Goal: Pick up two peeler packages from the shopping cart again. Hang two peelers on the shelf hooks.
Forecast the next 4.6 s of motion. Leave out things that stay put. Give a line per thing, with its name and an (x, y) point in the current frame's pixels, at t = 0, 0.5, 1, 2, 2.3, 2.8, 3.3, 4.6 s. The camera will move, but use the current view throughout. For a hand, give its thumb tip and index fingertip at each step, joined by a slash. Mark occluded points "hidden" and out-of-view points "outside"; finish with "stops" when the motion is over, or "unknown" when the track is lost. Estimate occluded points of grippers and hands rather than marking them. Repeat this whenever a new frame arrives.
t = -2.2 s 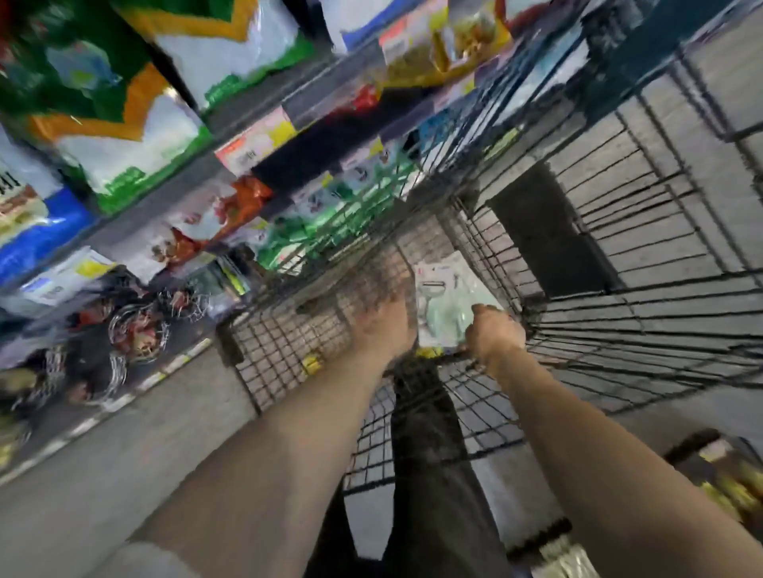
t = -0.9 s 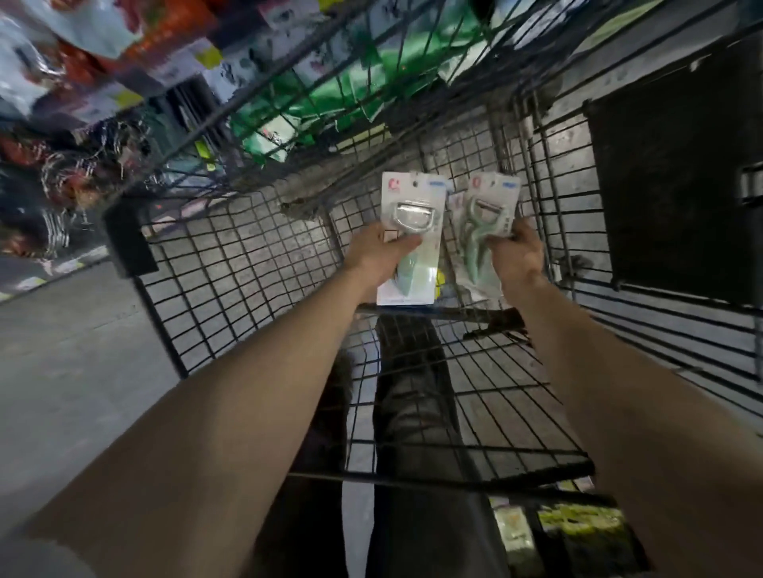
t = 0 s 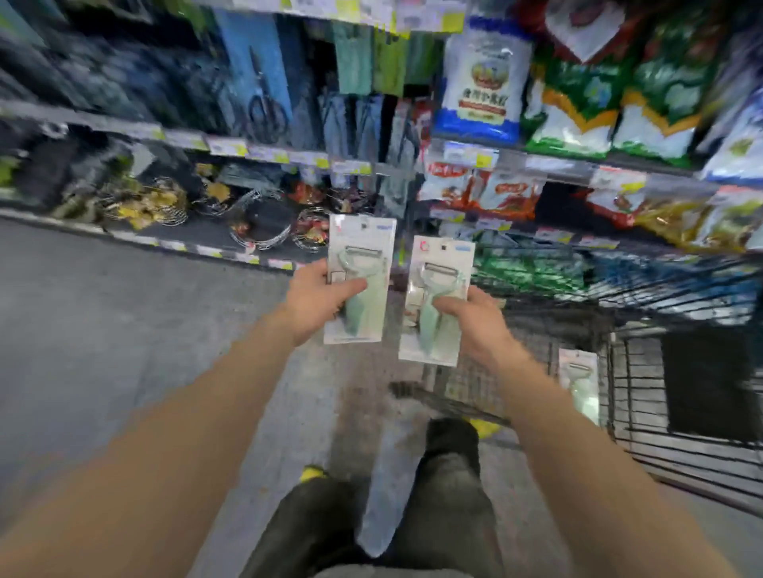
mint green peeler package: (359, 279) outside outside outside outside outside outside outside
mint green peeler package: (436, 300) (36, 226) outside outside outside outside outside outside
left hand: (370, 287)/(361, 279) outside outside outside outside outside outside outside
right hand: (435, 309)/(434, 300) (22, 233)/(18, 215) outside outside outside outside outside outside

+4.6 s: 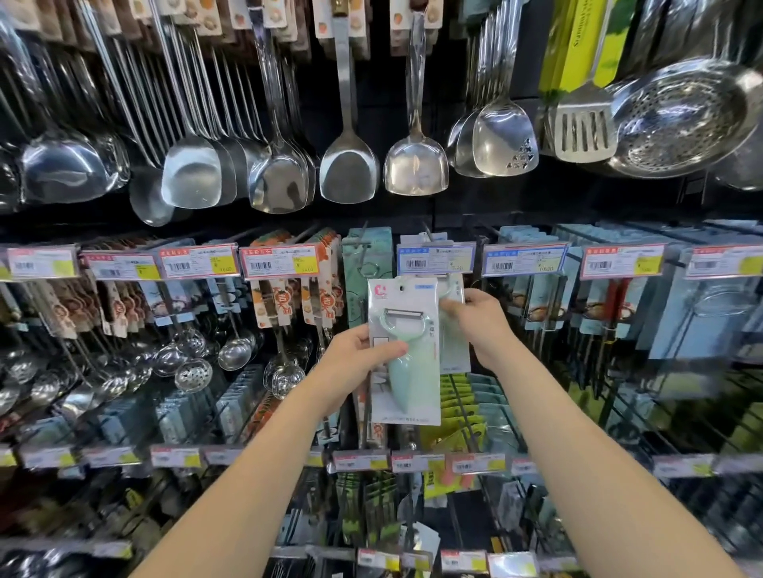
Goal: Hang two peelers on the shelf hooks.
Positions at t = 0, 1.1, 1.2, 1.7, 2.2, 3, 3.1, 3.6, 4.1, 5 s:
mint green peeler package: (404, 350) (437, 332) (439, 329) (443, 333) (448, 332) (437, 327) (437, 327) (437, 311) (424, 292) hidden
left hand: (405, 346)/(404, 332) (441, 318)/(438, 307) (442, 314)/(440, 304) (445, 319)/(443, 310) (450, 316)/(447, 308) (438, 311)/(436, 298) (438, 311)/(435, 298) (430, 314)/(402, 299) (495, 380)/(488, 362) outside
right hand: (441, 301)/(440, 298) (454, 310)/(444, 313) (456, 307)/(445, 310) (458, 311)/(449, 308) (464, 310)/(455, 305) (454, 309)/(445, 303) (453, 308)/(444, 305) (448, 288)/(449, 301) (521, 378)/(524, 370) outside

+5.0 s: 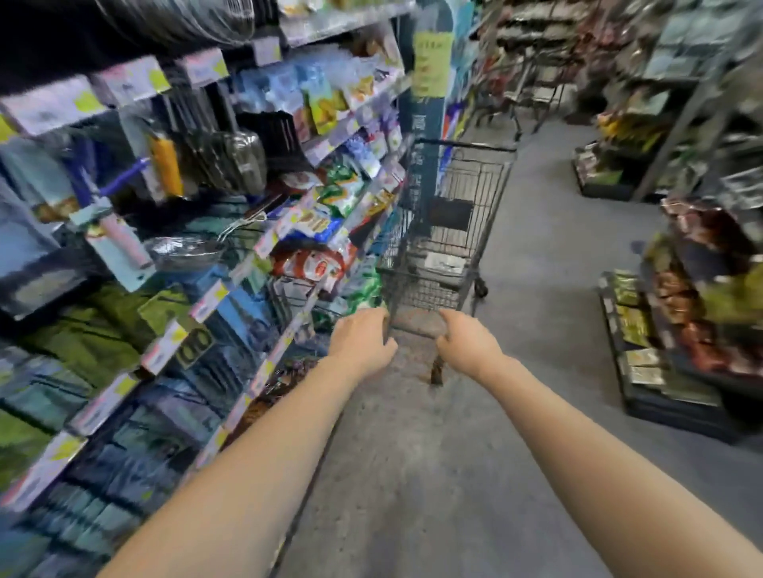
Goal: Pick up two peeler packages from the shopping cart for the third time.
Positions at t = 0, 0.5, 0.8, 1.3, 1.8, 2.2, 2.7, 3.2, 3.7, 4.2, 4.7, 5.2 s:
mint green peeler package: (445, 263) (445, 263) (445, 263) (445, 263) (445, 263) (445, 263) (432, 266) (432, 268) (427, 275) (423, 254) (424, 218) (413, 227)
mint green peeler package: hidden hidden hidden hidden hidden hidden (440, 258) (440, 258) (436, 262) (440, 244) (436, 203) (421, 204)
left hand: (394, 336)/(384, 321) (432, 254)/(420, 246) (434, 217)/(425, 214) (442, 213)/(430, 215) (451, 227)/(437, 233) (448, 259)/(434, 269) (440, 264)/(434, 273) (436, 261)/(425, 270) (432, 271)/(427, 273) (426, 251)/(424, 253) (426, 209)/(423, 218) (414, 221)/(406, 230)
right hand: (443, 334)/(437, 322) (475, 255)/(474, 256) (469, 217)/(465, 219) (459, 213)/(459, 214) (463, 229)/(462, 232) (457, 256)/(454, 257) (451, 260)/(446, 259) (450, 266)/(449, 262) (441, 270)/(447, 261) (440, 250)/(441, 252) (441, 210)/(435, 207) (423, 209)/(425, 205)

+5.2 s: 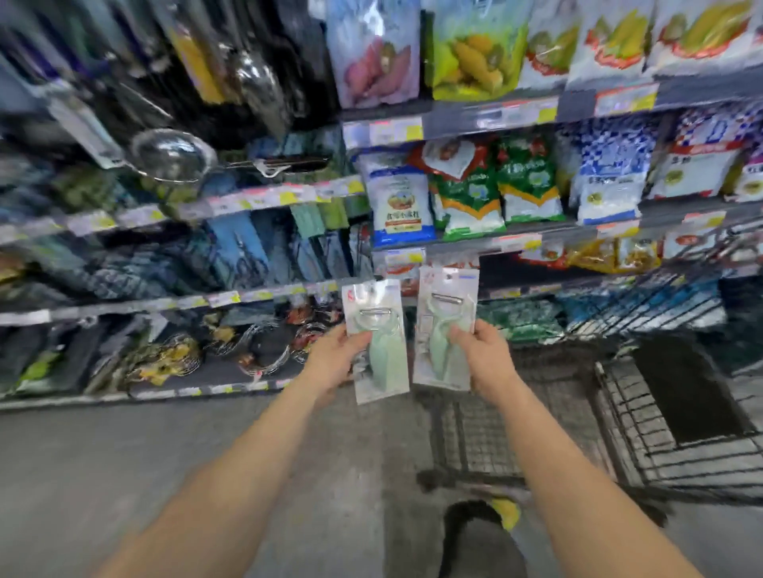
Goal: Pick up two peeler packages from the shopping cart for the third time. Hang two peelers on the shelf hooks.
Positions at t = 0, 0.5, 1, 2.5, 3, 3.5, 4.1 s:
mint green peeler package: (376, 340) outside outside outside outside outside outside
mint green peeler package: (446, 327) (71, 403) outside outside outside outside outside
left hand: (376, 335)/(371, 332) outside outside outside outside outside outside
right hand: (450, 335)/(449, 334) (65, 403)/(78, 403) outside outside outside outside outside

